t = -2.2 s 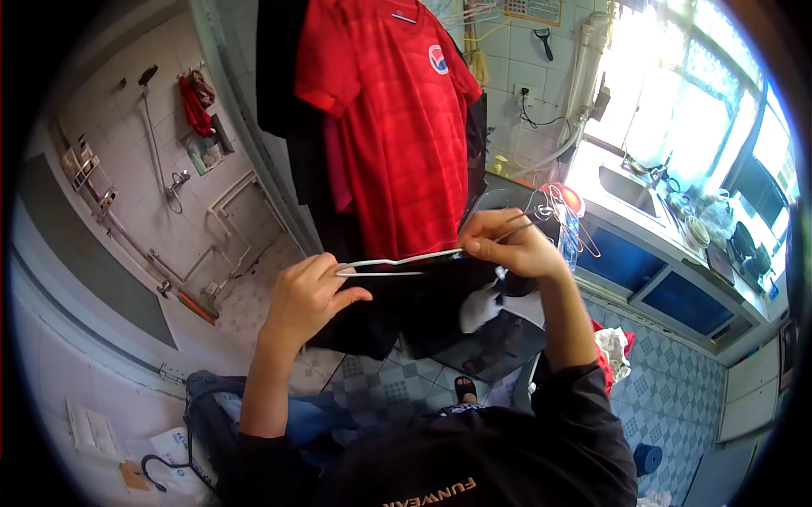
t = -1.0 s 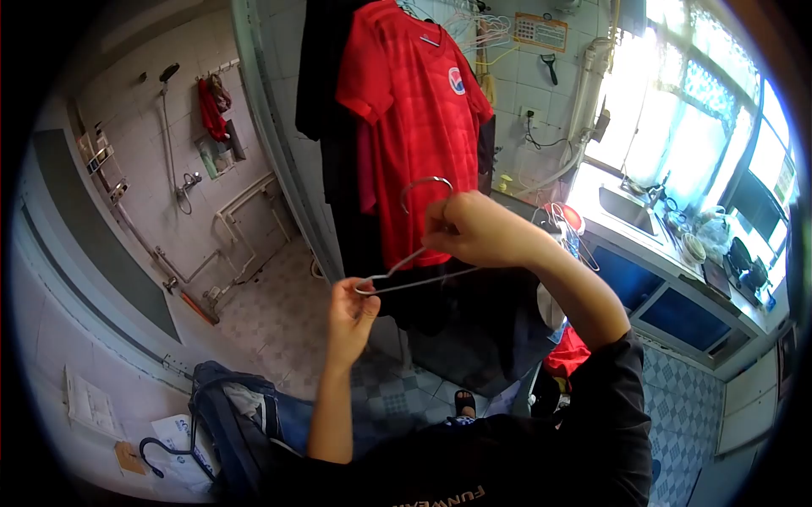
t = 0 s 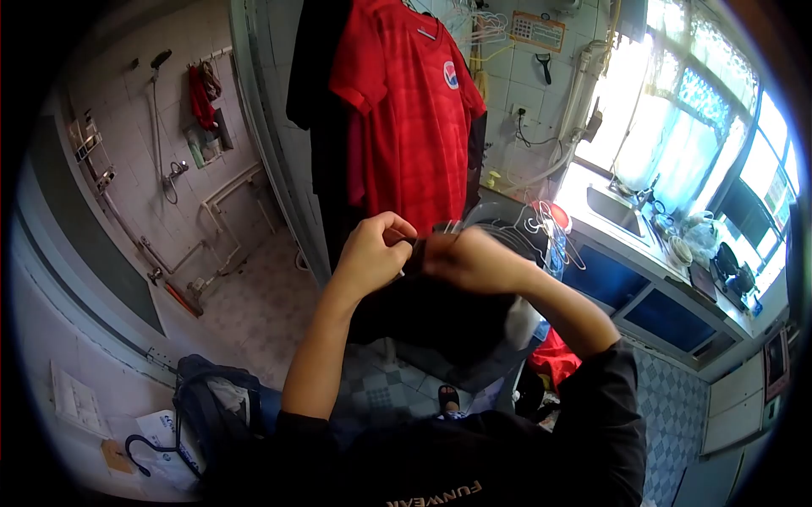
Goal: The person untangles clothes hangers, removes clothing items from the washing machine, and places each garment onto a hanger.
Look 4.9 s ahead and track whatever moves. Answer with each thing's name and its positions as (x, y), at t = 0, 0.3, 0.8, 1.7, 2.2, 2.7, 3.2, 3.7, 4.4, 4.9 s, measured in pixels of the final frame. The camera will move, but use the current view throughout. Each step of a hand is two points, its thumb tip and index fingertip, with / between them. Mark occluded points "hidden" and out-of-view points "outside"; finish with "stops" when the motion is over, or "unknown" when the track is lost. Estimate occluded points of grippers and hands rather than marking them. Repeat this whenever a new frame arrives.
black shorts with white stripes: (438, 317) (418, 308) (400, 319) (359, 286) (403, 105) (382, 81) (398, 101) (366, 115) (404, 95) (400, 100)
white wire hanger: (438, 247) (438, 246) (410, 240) (364, 148) (466, 14) (434, 2) stops
left hand: (406, 245)/(411, 233) (393, 275)/(386, 257) (338, 269)/(333, 264) (274, 266)/(266, 255) outside outside (397, 132)/(368, 120) (376, 250)/(380, 263) (426, 125)/(425, 103) (420, 126)/(421, 103)
right hand: (433, 269)/(434, 263) (433, 231)/(437, 238) (417, 213)/(415, 221) (393, 133)/(388, 126) (480, 55)/(473, 62) (439, 21)/(433, 28) (480, 124)/(465, 118) (486, 166)/(484, 172) (458, 58)/(448, 63) (455, 74)/(443, 82)

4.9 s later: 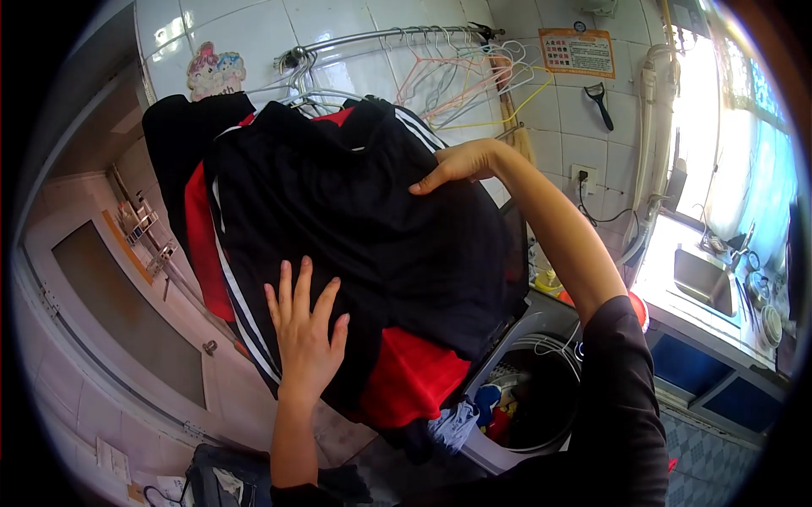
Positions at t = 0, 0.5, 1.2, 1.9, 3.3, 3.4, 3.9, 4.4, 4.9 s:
black shorts with white stripes: (355, 241) (336, 258) stops
black shorts with white stripes: hidden hidden (530, 422) (526, 409) (482, 416) (482, 417) (477, 425) (434, 426) (360, 470)
yellow-orange hanger: (612, 348) (612, 348) (612, 348) (612, 348) (607, 344) (611, 346) (620, 348) (613, 355) (447, 429)
left hand: (338, 316)/(334, 282) (448, 430)/(456, 423) (474, 434)/(473, 428) (473, 434)/(474, 429) (450, 401)/(470, 393) (449, 401)/(469, 393) (438, 409)/(458, 397) (409, 417)/(430, 402) (367, 460)/(388, 450)
right hand: (412, 193)/(418, 193) (499, 287)/(501, 285) (523, 424)/(526, 423) (517, 396)/(519, 392) (605, 360)/(608, 362) (610, 358)/(612, 360) (619, 360)/(619, 363) (626, 373)/(611, 373) (428, 487)/(449, 491)

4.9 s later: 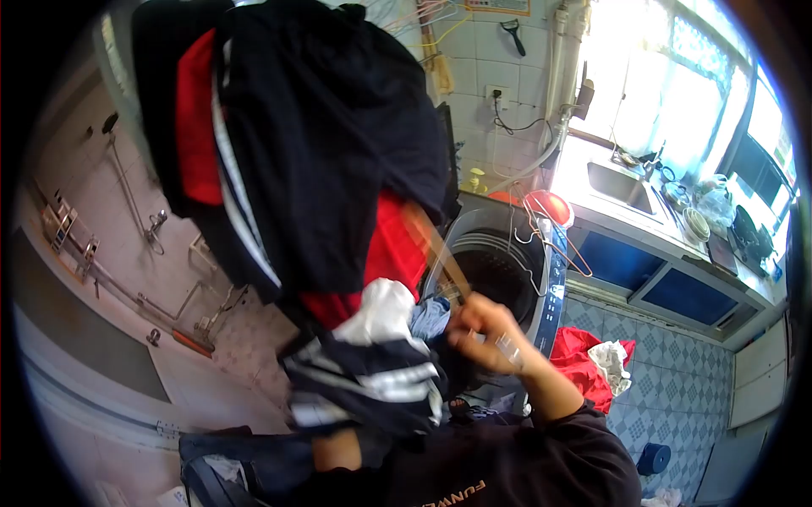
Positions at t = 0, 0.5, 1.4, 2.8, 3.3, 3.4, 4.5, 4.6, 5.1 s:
black shorts with white stripes: (365, 374) (394, 362) (309, 397) (367, 342) (351, 347) (351, 353) (403, 387) (391, 387) (367, 287)
yellow-orange hanger: (450, 273) (360, 281) (253, 378) (251, 345) (241, 357) (261, 357) (291, 401) (298, 387) (321, 159)
left hand: (371, 356)/(385, 342) (367, 407)/(362, 380) (252, 374)/(252, 367) (276, 398)/(240, 393) (228, 381)/(214, 385) (227, 379)/(216, 370) (347, 458)/(318, 434) (338, 460)/(322, 440) (247, 395)/(228, 397)
right hand: (456, 338)/(481, 329) (367, 364)/(387, 368) (348, 481)/(310, 457) (231, 377)/(296, 375) (213, 395)/(304, 403) (232, 389)/(326, 393) (279, 414)/(321, 396) (293, 403)/(329, 386) (321, 166)/(341, 149)

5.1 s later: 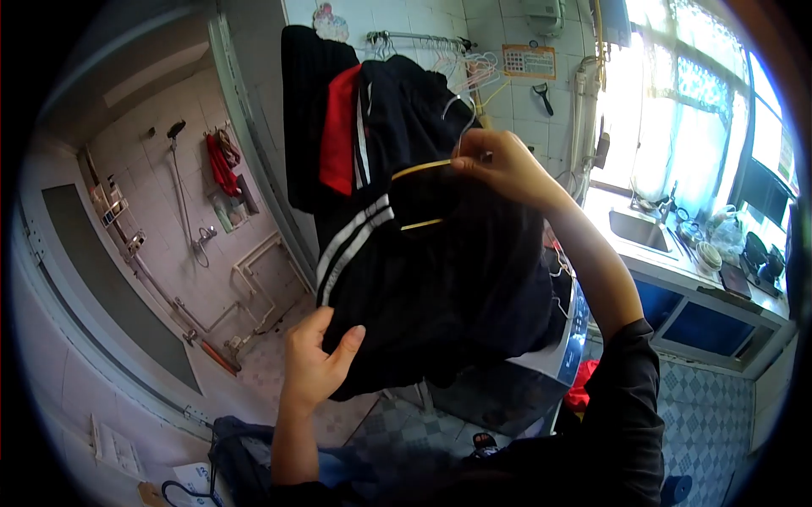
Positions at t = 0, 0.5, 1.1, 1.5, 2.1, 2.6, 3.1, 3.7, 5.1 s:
black shorts with white stripes: (438, 285) (403, 168) (360, 143) (401, 162) (407, 159) stops
yellow-orange hanger: (444, 171) (424, 52) (394, 39) (389, 53) stops
plain red T-shirt: hidden hidden hidden hidden (506, 318) (485, 367) (492, 365) (539, 197) (496, 303)
left hand: (359, 330)/(336, 335) (368, 148)/(353, 91) (350, 40)/(348, 34) (389, 229)/(364, 210) (463, 347)/(468, 342) (478, 325)/(477, 325) (479, 325)/(480, 323) (509, 315)/(492, 296) (450, 295)/(454, 288)
right hand: (451, 172)/(458, 167) (425, 53)/(430, 58) (385, 45)/(391, 52) (457, 92)/(458, 97) (499, 277)/(501, 280) (497, 364)/(495, 365) (489, 363)/(486, 362) (516, 187)/(501, 189) (524, 199)/(525, 191)

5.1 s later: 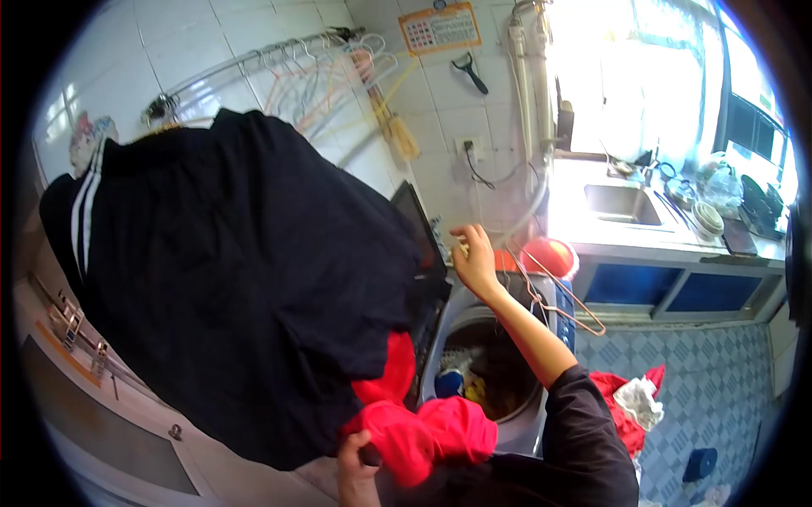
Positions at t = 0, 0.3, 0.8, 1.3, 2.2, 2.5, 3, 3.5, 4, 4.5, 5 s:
plain red T-shirt: (425, 433) (431, 415) (415, 407) (408, 417) outside outside outside outside outside outside outside
pink wire hanger: (304, 89) (304, 89) (318, 68) (301, 22) (438, 430) (320, 475) outside (297, 503) outside (255, 506) outside
left hand: (363, 433)/(373, 412) (403, 424)/(400, 413) (398, 436)/(394, 425) (396, 450)/(392, 437) (317, 474)/(337, 457) outside outside outside outside outside/(219, 503) outside
right hand: (457, 247)/(457, 234) (342, 91)/(340, 82) (274, 54)/(279, 57) (254, 18)/(256, 22) (414, 498)/(424, 481) outside outside outside outside outside outside

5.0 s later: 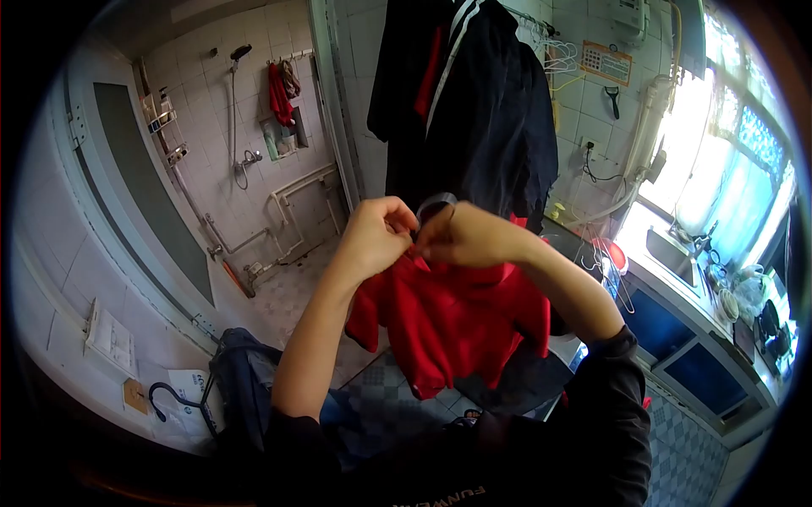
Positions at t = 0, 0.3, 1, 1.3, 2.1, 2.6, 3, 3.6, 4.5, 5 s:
plain red T-shirt: (450, 317) (431, 302) (444, 182) (452, 132) (449, 132) (447, 134) (455, 133) stops
pink wire hanger: (429, 247) (442, 197) (529, 24) (535, 12) (492, 30) (509, 43) stops
blue and white garment: hidden hidden hidden hidden hidden (505, 302) (505, 302) (491, 320) (592, 200) (571, 200)
left hand: (406, 239)/(412, 228) (391, 219)/(388, 219) (414, 147)/(401, 120) (419, 137)/(425, 121) (489, 147)/(456, 122) (439, 280)/(427, 273) (492, 332)/(492, 331) (513, 302)/(510, 299) (547, 291)/(534, 266) (542, 274)/(529, 259)
right hand: (431, 251)/(426, 248) (445, 187)/(442, 191) (529, 29)/(520, 33) (531, 11)/(524, 15) (495, 15)/(493, 20) (494, 252)/(494, 222) (524, 281)/(521, 280) (485, 334)/(485, 336) (588, 198)/(586, 203) (578, 209)/(571, 164)

